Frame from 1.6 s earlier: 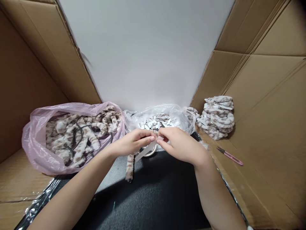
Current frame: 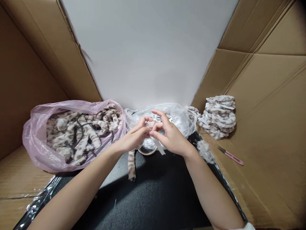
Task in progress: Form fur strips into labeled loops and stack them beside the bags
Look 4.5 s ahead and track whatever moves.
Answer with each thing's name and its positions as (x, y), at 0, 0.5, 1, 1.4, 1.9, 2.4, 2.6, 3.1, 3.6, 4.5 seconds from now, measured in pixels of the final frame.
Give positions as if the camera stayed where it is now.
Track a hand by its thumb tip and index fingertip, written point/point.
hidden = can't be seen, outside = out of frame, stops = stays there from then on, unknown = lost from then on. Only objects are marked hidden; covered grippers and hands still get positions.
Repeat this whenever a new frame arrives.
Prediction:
spotted white and brown fur strip: (131, 160) (132, 163) (133, 163) (133, 162) (135, 168) (135, 168) (136, 169) (138, 168) (138, 163) (135, 161)
white label strip: (157, 144) (158, 144) (157, 143) (155, 144) (152, 149) (153, 150) (164, 145) (165, 139) (164, 131) (158, 129)
left hand: (152, 127)/(152, 122) (154, 128)/(156, 125) (155, 131)/(157, 131) (156, 133)/(156, 136) (157, 139)/(160, 143) (158, 142)/(161, 147) (158, 142)/(161, 147) (159, 142)/(163, 147) (158, 134)/(161, 135) (162, 132)/(158, 133)
right hand: (152, 132)/(150, 111) (154, 128)/(155, 118) (152, 131)/(158, 125) (153, 132)/(156, 124) (157, 125)/(157, 131) (157, 132)/(160, 135) (153, 135)/(152, 137) (156, 140)/(153, 132) (158, 128)/(163, 120) (158, 126)/(163, 119)

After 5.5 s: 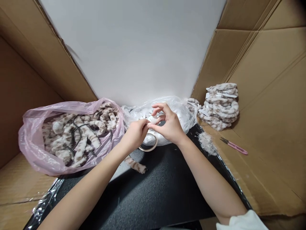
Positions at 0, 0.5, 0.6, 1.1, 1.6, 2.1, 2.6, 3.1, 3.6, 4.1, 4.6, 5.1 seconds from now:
spotted white and brown fur strip: (131, 162) (128, 163) (128, 163) (128, 164) (132, 163) (134, 163) (135, 161) (138, 159) stops
white label strip: (154, 120) (156, 117) (156, 117) (153, 121) (153, 145) (165, 143) (161, 140) (159, 114) (154, 120) (155, 118) (156, 112) (155, 113)
left hand: (149, 126)/(148, 132) (151, 126)/(148, 130) (150, 127)/(147, 131) (148, 122)/(147, 131) (155, 135)/(156, 135) (154, 136)/(154, 135) (158, 134)/(155, 134) (155, 132)/(160, 128) (153, 131)/(155, 128) (154, 129)/(155, 127) (155, 126)/(153, 128) (156, 129)/(152, 130)
right hand: (150, 126)/(152, 109) (150, 128)/(152, 100) (151, 128)/(150, 100) (151, 131)/(142, 109) (153, 124)/(156, 129) (155, 131)/(157, 132) (156, 130)/(156, 122) (157, 120)/(161, 115) (152, 121)/(158, 117) (154, 119)/(158, 116) (153, 120)/(160, 113) (152, 122)/(159, 113)

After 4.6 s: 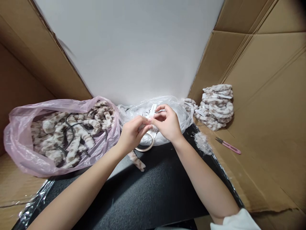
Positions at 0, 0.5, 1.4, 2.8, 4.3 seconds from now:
spotted white and brown fur strip: (134, 159) (134, 158) (132, 157) (127, 154) (135, 155)
white label strip: (152, 112) (151, 112) (151, 113) (142, 116) (148, 121)
left hand: (151, 125)/(149, 128) (152, 128)/(148, 130) (151, 123)/(144, 126) (144, 116)/(140, 118) (147, 125)/(144, 125)
right hand: (149, 120)/(156, 112) (148, 122)/(156, 112) (149, 124)/(151, 108) (146, 123)/(150, 98) (146, 119)/(149, 124)

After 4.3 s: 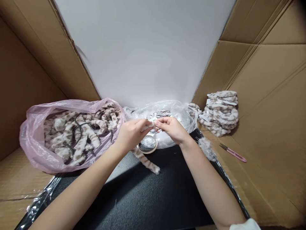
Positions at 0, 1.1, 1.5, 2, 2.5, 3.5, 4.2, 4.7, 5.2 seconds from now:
spotted white and brown fur strip: (141, 157) (141, 156) (140, 156) (141, 158) (145, 158) (146, 158) (147, 158) (143, 156) (139, 156)
white label strip: (154, 123) (152, 122) (155, 128) (156, 131) (161, 143) (163, 136) (160, 136) (158, 122) (157, 124)
left hand: (152, 127)/(150, 127) (152, 129)/(152, 131) (148, 126)/(146, 129) (148, 125)/(152, 126) (157, 135)/(157, 139) (158, 138)/(156, 142) (155, 133)/(162, 133) (152, 125)/(158, 124) (152, 125)/(154, 124)
right hand: (153, 122)/(155, 127) (154, 123)/(152, 124) (154, 127)/(152, 131) (156, 128)/(153, 130) (159, 119)/(155, 126) (158, 122)/(157, 131) (167, 117)/(159, 127) (160, 120)/(155, 121) (156, 133)/(152, 125)

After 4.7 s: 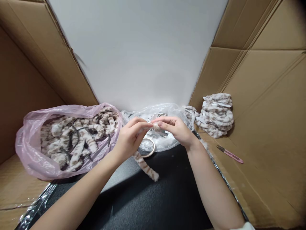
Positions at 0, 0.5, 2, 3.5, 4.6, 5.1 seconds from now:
spotted white and brown fur strip: (139, 160) (135, 160) (129, 163) (136, 162) stops
white label strip: (154, 125) (152, 127) (149, 128) (149, 127) (149, 129) (146, 128)
left hand: (148, 128)/(154, 128) (148, 129)/(150, 128) (151, 128)/(151, 131) (150, 129)/(149, 131) (148, 128)/(144, 131) (150, 130)/(147, 130)
right hand: (155, 124)/(150, 125) (152, 136)/(149, 128) (151, 130)/(146, 129) (151, 127)/(149, 127) (148, 132)/(145, 127) (147, 135)/(146, 131)

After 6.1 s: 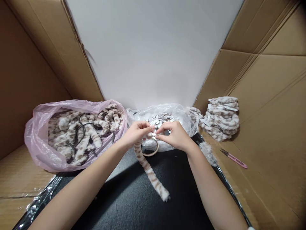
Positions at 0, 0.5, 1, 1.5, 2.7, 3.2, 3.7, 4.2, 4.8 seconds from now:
spotted white and brown fur strip: (142, 161) (143, 163) (144, 162) (143, 162) (153, 171) (158, 173) (156, 173) (150, 172) (151, 171)
white label strip: (154, 134) (157, 136) (159, 134) (157, 130) (159, 131) (165, 136) (160, 133) (160, 135) (161, 138)
left hand: (157, 127)/(152, 132) (158, 133)/(155, 137) (159, 134)/(156, 136) (158, 132)/(155, 134) (158, 131)/(157, 133) (161, 134)/(158, 137) (158, 127)/(156, 133) (162, 138)/(158, 147) (158, 128)/(162, 146)
right hand: (157, 136)/(155, 136) (158, 138)/(159, 139) (159, 134)/(164, 130) (157, 130)/(160, 128) (158, 134)/(159, 130) (159, 133)/(161, 132) (160, 132)/(162, 128) (161, 139)/(161, 135) (165, 135)/(162, 136)

